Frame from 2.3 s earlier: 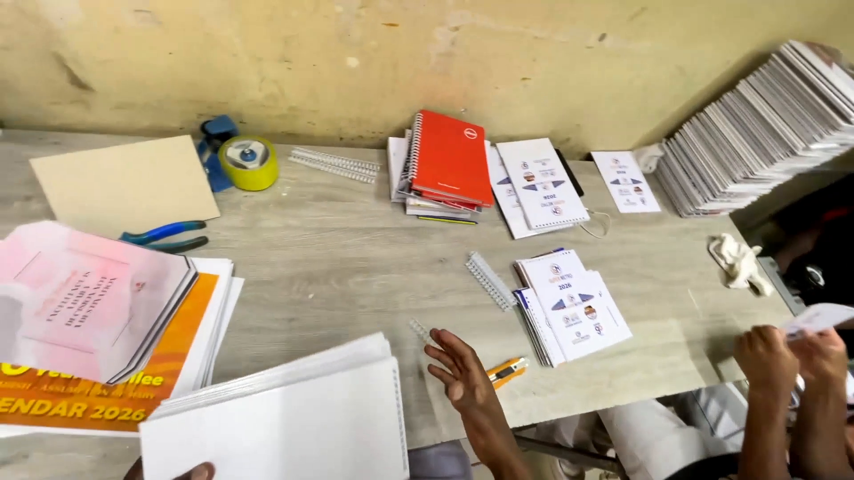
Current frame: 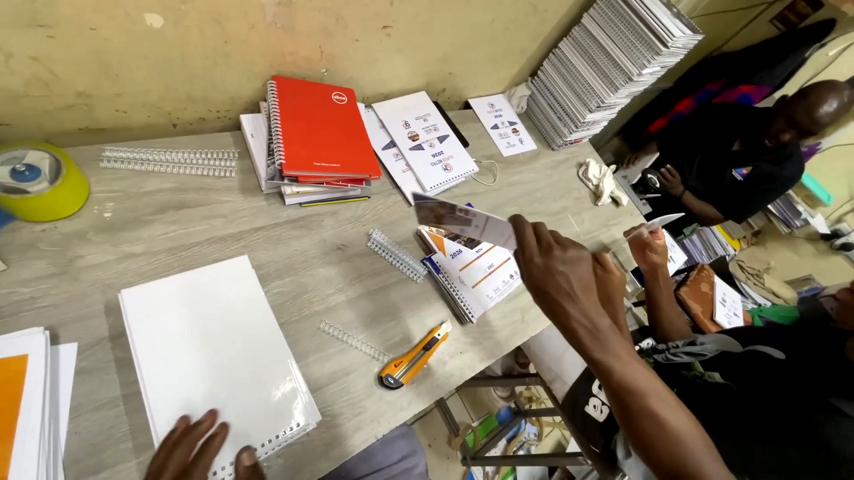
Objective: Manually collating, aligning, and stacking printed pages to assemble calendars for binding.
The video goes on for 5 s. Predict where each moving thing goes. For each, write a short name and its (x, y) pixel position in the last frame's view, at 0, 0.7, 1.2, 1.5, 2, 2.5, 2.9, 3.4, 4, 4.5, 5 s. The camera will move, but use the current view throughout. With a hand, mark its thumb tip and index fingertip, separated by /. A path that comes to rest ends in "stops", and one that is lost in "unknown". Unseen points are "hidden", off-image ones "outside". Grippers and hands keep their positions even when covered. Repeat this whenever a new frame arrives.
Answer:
printed Super Metro calendar page set: (464, 221) (482, 249) (477, 250) (477, 249) (501, 244) (469, 263) (214, 437) (231, 422) (114, 440) (208, 433) (204, 430)
white punched backing board: hidden hidden hidden hidden hidden hidden hidden hidden (247, 368) (288, 381) (201, 374)
left hand: (242, 450)/(223, 428) (302, 442)/(308, 426) (305, 440)/(309, 425) (305, 437)/(309, 422) (491, 262)/(509, 245) (417, 274)/(420, 265) outside/(148, 449) (210, 456)/(197, 438) outside/(97, 462) outside/(175, 461) (187, 472)/(152, 441)
right hand: (524, 240)/(517, 230) (490, 308)/(489, 280) (487, 311)/(484, 279) (500, 309)/(486, 278) (516, 290)/(505, 271) (494, 293)/(520, 233) (265, 421)/(254, 400) (261, 425)/(262, 420) (281, 447)/(273, 443) (298, 441)/(287, 420) (274, 424)/(270, 376)

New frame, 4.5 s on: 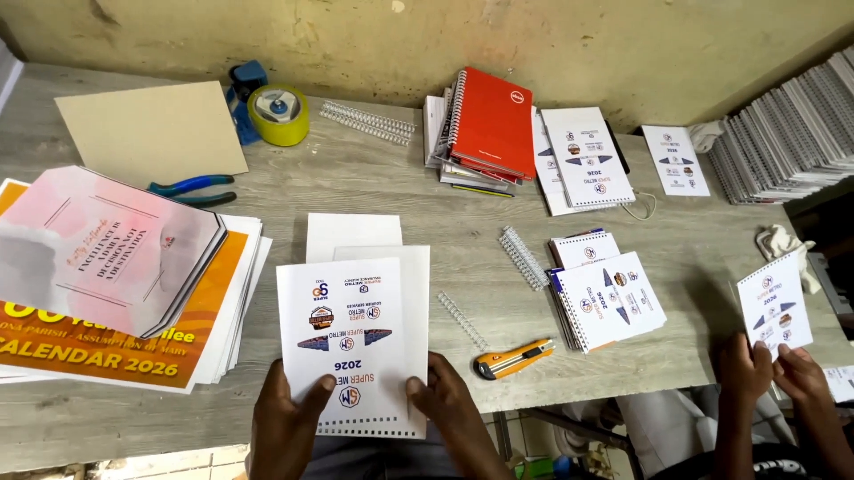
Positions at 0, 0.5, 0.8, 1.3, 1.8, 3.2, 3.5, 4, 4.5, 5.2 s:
printed Super Metro calendar page set: (344, 341) (350, 335) (365, 338) (368, 340) stops
white punched backing board: (412, 327) (360, 291) (376, 315) (369, 290) (360, 259) stops
white wire binding coil: (462, 320) (462, 320) (462, 320) (462, 320) (462, 320) (462, 320) (450, 306) (400, 364) (338, 436) (379, 430)
left hand: (330, 377)/(314, 352) (331, 361)/(312, 328) (347, 355)/(324, 316) (349, 362)/(337, 338) (335, 430)/(346, 413) (334, 442)/(304, 409) (325, 452)/(309, 422) (340, 457)/(346, 426) (333, 445)/(345, 433) (337, 431)/(340, 443)
right hand: (409, 379)/(400, 359) (403, 353)/(404, 315) (387, 348)/(385, 330) (397, 360)/(397, 339) (388, 387)/(391, 359) (455, 391)/(452, 370) (452, 315)/(454, 303) (361, 429)/(353, 418) (343, 442)/(333, 430) (371, 422)/(365, 426)

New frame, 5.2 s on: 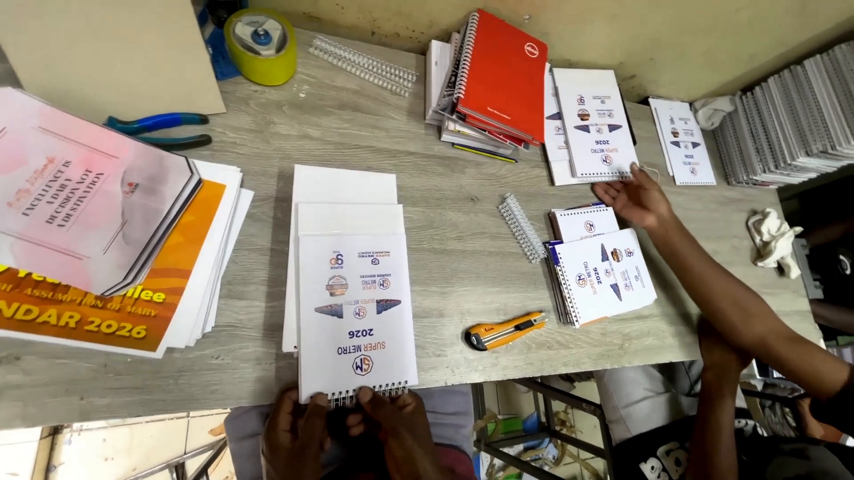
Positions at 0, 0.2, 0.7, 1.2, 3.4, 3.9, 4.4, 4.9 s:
printed Super Metro calendar page set: (604, 275) (604, 275) (604, 275) (604, 275) (620, 267) (623, 270) (613, 264) (345, 325)
left hand: (322, 397)/(325, 409) (318, 393)/(324, 404) (315, 386)/(325, 411) (333, 384)/(333, 383) unknown
right hand: (359, 390)/(352, 393) (360, 387)/(351, 397) (384, 379)/(377, 390) (383, 386)/(379, 387) (559, 293)/(590, 275) (589, 284)/(593, 277) (683, 326)/(669, 318) (418, 332)/(449, 263)

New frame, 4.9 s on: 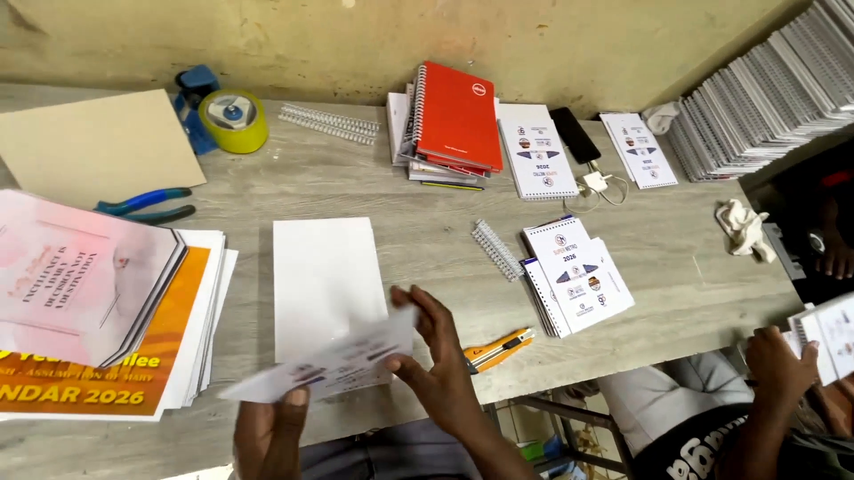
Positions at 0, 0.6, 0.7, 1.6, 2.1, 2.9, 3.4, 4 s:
printed Super Metro calendar page set: (327, 363) (242, 334) (221, 331) (328, 354) (355, 371) (348, 350) stops
white punched backing board: hidden (347, 305) (343, 306) (320, 266) (365, 366) (341, 253) (338, 262) (341, 262)
left hand: (300, 393)/(295, 362) (261, 370)/(228, 344) (236, 372)/(203, 336) (307, 388)/(233, 352) (328, 369)/(325, 347) (333, 379)/(327, 355) (319, 427)/(335, 427) (268, 419)/(293, 417)
right hand: (389, 358)/(415, 291) (344, 398)/(359, 328) (361, 378)/(348, 361) (372, 386)/(370, 352) (365, 358)/(368, 342) (383, 383)/(380, 357) (387, 367)/(381, 363) (477, 277)/(486, 272)

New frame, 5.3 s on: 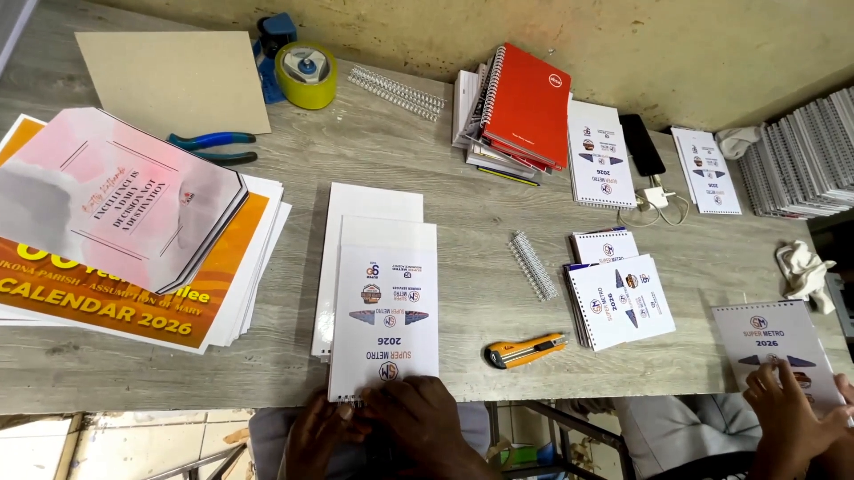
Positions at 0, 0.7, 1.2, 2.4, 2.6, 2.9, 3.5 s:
white wire binding coil: (350, 399) (383, 397) (382, 397) (391, 388) stops
left hand: (349, 407)/(356, 396) (348, 394)/(351, 406) (348, 390)/(351, 405) (353, 387)/(356, 401) (359, 389)/(358, 410) (352, 381)/(357, 392) (348, 377)/(354, 388)
right hand: (369, 403)/(367, 392) (404, 389)/(397, 401) (390, 395)/(388, 397) (375, 385)/(373, 398) (395, 386)/(388, 386) (407, 384)/(401, 388) (416, 375)/(408, 378)

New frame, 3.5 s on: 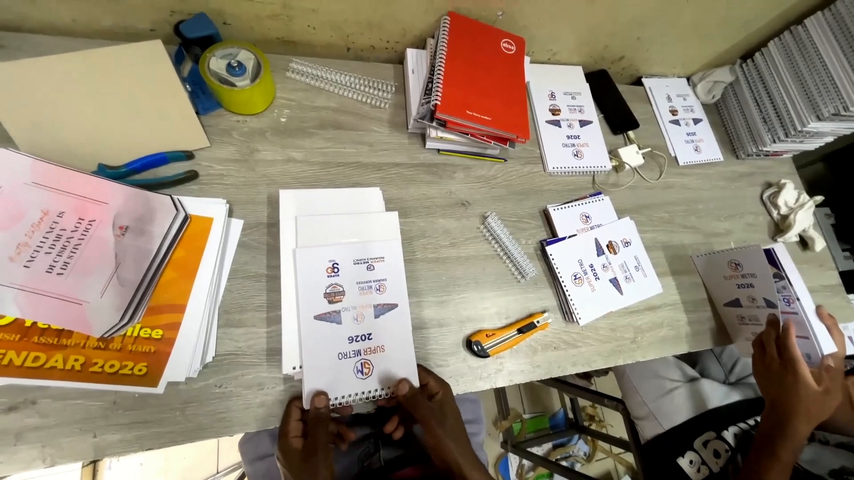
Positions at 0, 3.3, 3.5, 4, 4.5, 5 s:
printed Super Metro calendar page set: (603, 269) (626, 265) (616, 265) (622, 265) (657, 245) (342, 344)
right hand: (390, 380)/(385, 383) (577, 275)/(591, 267) (562, 278)/(583, 266) (581, 272)/(585, 261) (745, 292)/(762, 264) (395, 365)/(451, 289)

